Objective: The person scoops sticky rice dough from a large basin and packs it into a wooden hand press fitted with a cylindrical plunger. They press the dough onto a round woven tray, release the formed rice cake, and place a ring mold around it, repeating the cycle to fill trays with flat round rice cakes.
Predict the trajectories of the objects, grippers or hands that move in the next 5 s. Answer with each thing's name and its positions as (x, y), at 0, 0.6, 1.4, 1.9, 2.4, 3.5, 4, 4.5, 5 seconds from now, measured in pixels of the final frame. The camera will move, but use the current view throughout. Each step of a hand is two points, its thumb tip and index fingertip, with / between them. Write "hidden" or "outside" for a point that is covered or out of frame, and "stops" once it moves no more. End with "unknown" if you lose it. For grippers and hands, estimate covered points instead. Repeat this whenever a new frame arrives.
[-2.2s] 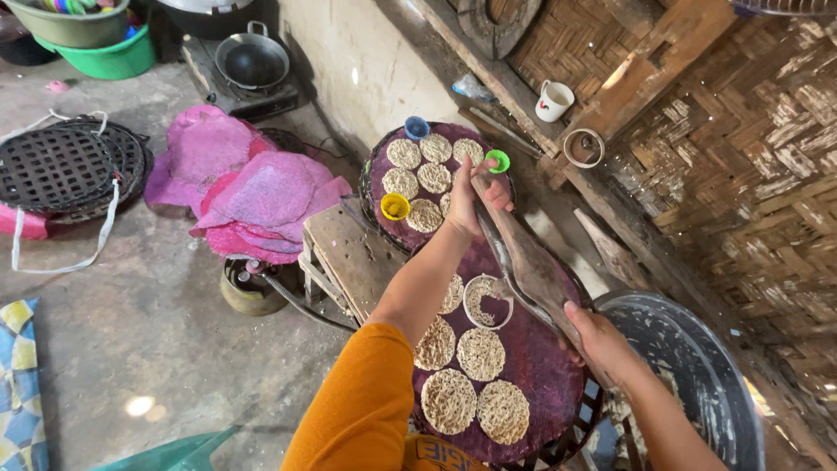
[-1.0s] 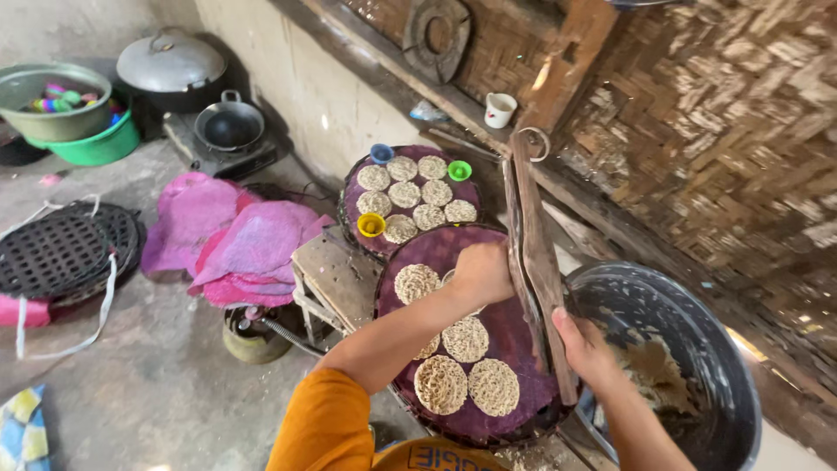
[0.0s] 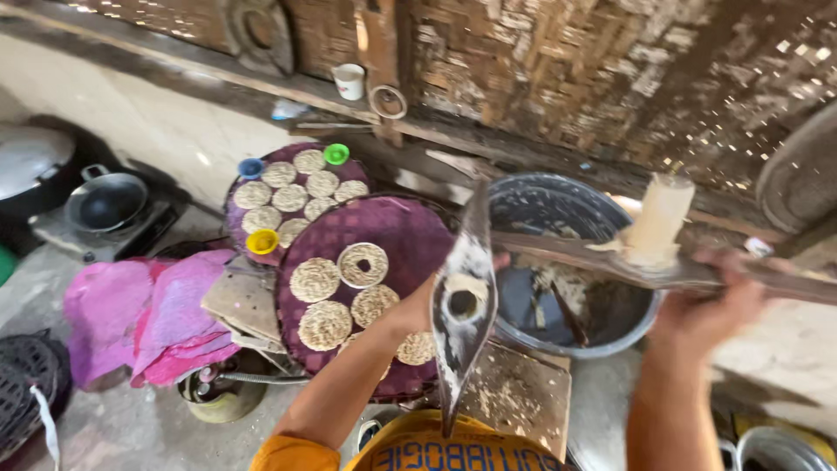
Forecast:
wooden press half with metal barrel: (463, 304) (382, 308) (356, 339) (357, 343) (388, 328) (526, 296) (502, 277) (528, 272) (497, 252)
wooden press handle with cylindrical plunger: (647, 259) (502, 303) (475, 336) (473, 339) (482, 346) (529, 342) (523, 322) (530, 327) (522, 315)
wooden-handled spatula: (565, 311) (558, 299) (581, 269) (566, 275) (598, 274) (660, 247) (640, 225) (650, 237) (633, 225)
left hand: (468, 326)/(486, 261) (387, 290)/(408, 270) (391, 342)/(386, 324) (389, 344)/(388, 322) (421, 335)/(425, 315) (524, 297)/(530, 269) (515, 267)/(507, 247) (523, 282)/(518, 262) (499, 254)/(492, 238)
right hand: (730, 267)/(754, 259) (548, 309)/(547, 298) (566, 288)/(563, 272) (551, 286)/(553, 297) (596, 279)/(585, 276) (679, 253)/(649, 230) (681, 243)/(667, 213) (610, 258)/(592, 244) (640, 232)/(642, 218)

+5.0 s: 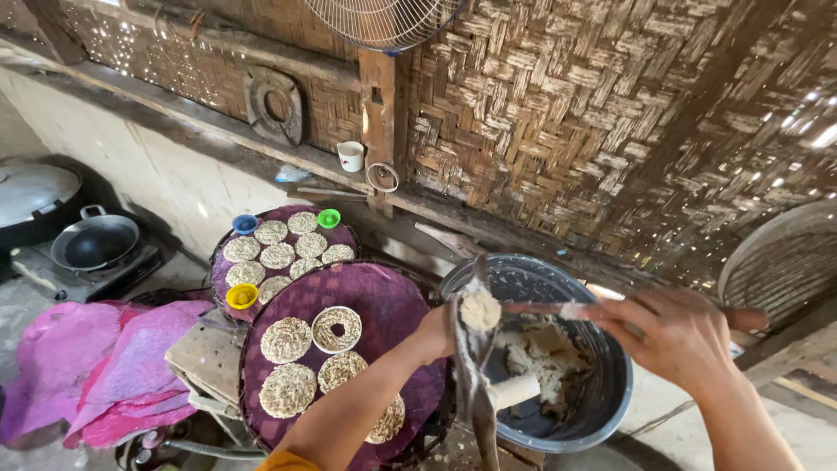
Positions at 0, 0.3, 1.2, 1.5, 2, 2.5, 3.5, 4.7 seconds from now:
wooden press half with metal barrel: (473, 327) (481, 336) (486, 310) (482, 310) (489, 317) (416, 274) (432, 273) (337, 336)
wooden press handle with cylindrical plunger: (494, 396) (494, 402) (515, 361) (515, 367) (516, 375) (485, 381) (483, 322) (421, 319)
wooden-handled spatula: (588, 311) (583, 320) (564, 329) (546, 342) (546, 346) (563, 355) (566, 381) hidden
left hand: (475, 329)/(470, 313) (481, 341)/(478, 320) (493, 315)/(490, 294) (488, 313)/(481, 292) (487, 314)/(478, 299) (443, 303)/(453, 287) (454, 282)/(448, 252) (348, 355)/(347, 321)
right hand: (603, 319)/(605, 306) (590, 328)/(596, 316) (576, 343)/(587, 332) (561, 362)/(572, 351) (558, 365)/(567, 357) (580, 370)/(580, 356) (583, 398)/(581, 389) (408, 363)/(430, 271)

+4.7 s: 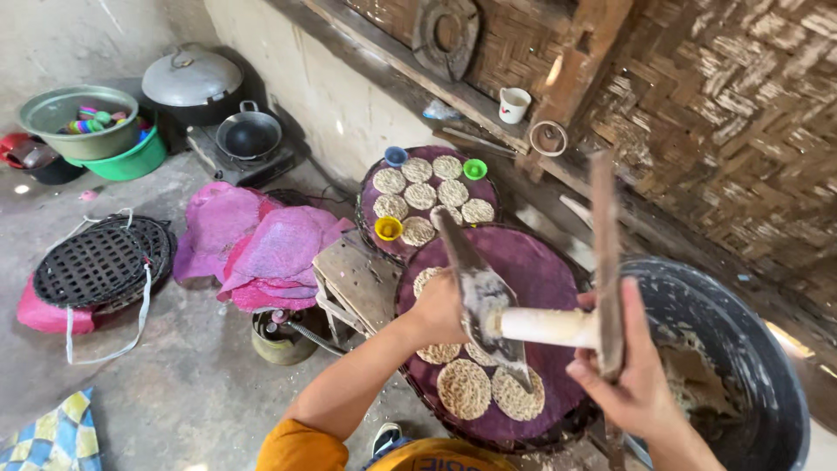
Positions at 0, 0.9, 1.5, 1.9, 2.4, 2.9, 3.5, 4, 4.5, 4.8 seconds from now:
wooden press half with metal barrel: (484, 304) (515, 275) (527, 301) (524, 302) (513, 272) (343, 333) (323, 355) (370, 357) (378, 375) (395, 378)
wooden press handle with cylindrical plunger: (602, 327) (574, 282) (564, 289) (556, 297) (549, 272) (308, 305) (276, 344) (328, 347) (335, 365) (357, 363)
white ring mold: (482, 294) (482, 294) (482, 294) (482, 294) (482, 294) (487, 303) (555, 356) (548, 369) (548, 368) (528, 397)
left hand: (489, 325)/(498, 292) (483, 240)/(529, 192) (481, 165)/(522, 174) (481, 171)/(519, 181) (511, 291)/(524, 253) (313, 252)/(283, 211) (299, 284)/(248, 236) (350, 287)/(294, 242) (374, 293)/(301, 252) (404, 305)/(342, 261)
right hand: (572, 364)/(631, 280) (585, 367)/(548, 315) (596, 357)/(570, 357) (582, 364)/(565, 362) (577, 326)/(539, 296) (507, 293)/(517, 297) (586, 354)/(591, 354) (580, 377)/(586, 377) (599, 358)/(592, 368) (587, 417)/(577, 418)

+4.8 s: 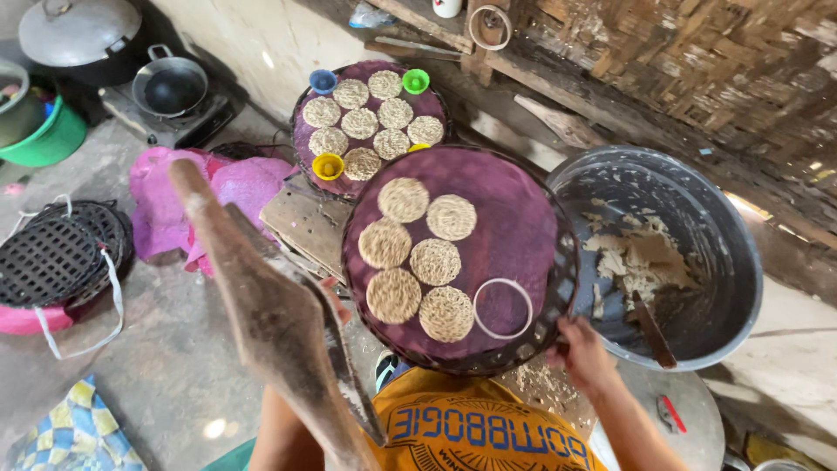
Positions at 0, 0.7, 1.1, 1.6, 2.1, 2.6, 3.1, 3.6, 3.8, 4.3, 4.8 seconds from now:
wooden press half with metal barrel: (324, 327) (505, 268) (518, 311) (500, 302) (515, 294) (495, 299) (530, 283) (479, 298) (458, 304) (401, 321) hidden
wooden press handle with cylindrical plunger: (277, 321) (559, 266) (566, 287) (531, 286) (544, 283) (521, 293) (562, 277) (378, 292) (356, 305) (364, 306) (364, 300)
white ring mold: (502, 309) (476, 320) (476, 320) (476, 320) (476, 320) (476, 320) (476, 320) (477, 320) (477, 321) (503, 264) (488, 266)
left hand: (326, 248)/(226, 214) (499, 285)/(504, 229) (422, 161)/(483, 136) (394, 172)/(446, 149) (432, 166)/(481, 156) (408, 172)/(456, 174) (446, 212)/(494, 201) (398, 284)/(393, 267) (373, 283)/(370, 266) (381, 293)/(374, 268) (385, 301)/(375, 270)
right hand: (559, 317)/(550, 319) (585, 337)/(528, 324) (614, 320)/(558, 356) (572, 314)/(551, 354) (599, 330)/(599, 369) (564, 344)/(571, 372) (600, 338)/(584, 353) (512, 312)/(518, 311) (508, 315)/(518, 317) (533, 263)/(542, 263) (518, 262)/(527, 263)

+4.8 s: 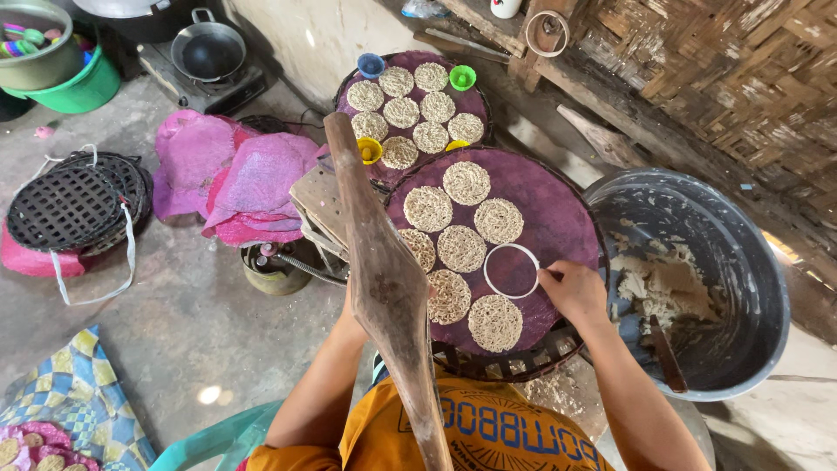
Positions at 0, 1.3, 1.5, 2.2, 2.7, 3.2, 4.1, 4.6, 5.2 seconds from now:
wooden press half with metal barrel: hidden (541, 259) (534, 260) (529, 248) (534, 235) (625, 255) (580, 262) (443, 271) (310, 279)
wooden press handle with cylindrical plunger: (388, 288) (564, 251) (558, 256) (554, 244) (563, 235) (664, 245) (744, 306) (593, 295) (470, 311)
wooden-handled spatula: (664, 353) (664, 353) (664, 353) (664, 353) (664, 353) (664, 353) (664, 353) (648, 330) (662, 336)
left hand: (410, 292)/(402, 259) (470, 135)/(526, 130) (459, 135)/(515, 137) (492, 158)/(525, 194) (512, 217)/(509, 243) (593, 261)/(595, 249) (621, 309)/(653, 261) (489, 292)/(493, 246) (337, 299)/(358, 281)
right hand: (540, 272)/(548, 273) (605, 276)/(596, 319) (591, 280)/(587, 321) (581, 280)/(568, 313) (588, 279)/(568, 302) (660, 262)/(656, 260) outside (630, 333)/(634, 328) (660, 324)/(655, 328)

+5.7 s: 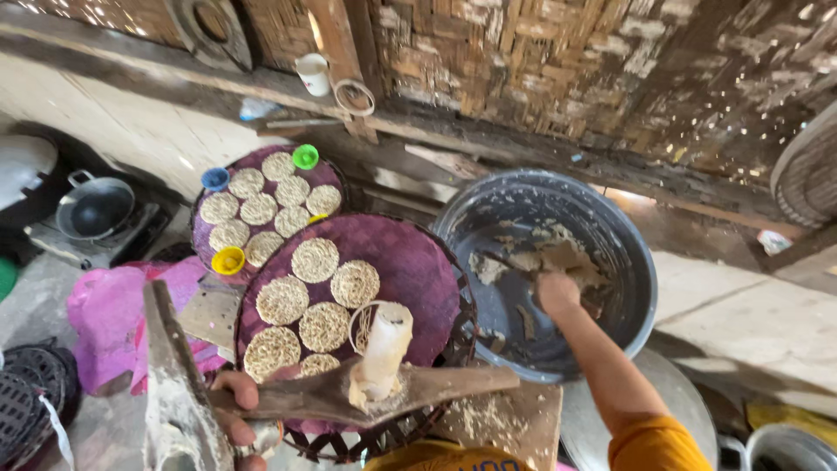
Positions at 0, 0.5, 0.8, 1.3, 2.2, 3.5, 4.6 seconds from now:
wooden press half with metal barrel: (183, 438) (168, 469) outside (191, 465) (185, 464) (518, 311) (523, 284)
wooden press handle with cylindrical plunger: (377, 389) (371, 403) (381, 405) (386, 408) (386, 411) (547, 346) (540, 341)
wooden-handled spatula: (530, 271) (533, 270) (540, 301) (519, 317) (496, 324) (642, 325) (633, 266)
left hand: (217, 440)/(222, 410) outside/(213, 444) outside/(244, 458) outside/(251, 450) outside/(244, 462) (517, 318)/(516, 285) (518, 292)/(516, 268)
right hand: (537, 280)/(535, 277) (547, 282)/(549, 281) (563, 309)/(564, 305) (535, 322)/(520, 313) (483, 321)/(496, 330) (693, 330)/(676, 343) (601, 289)/(582, 268)

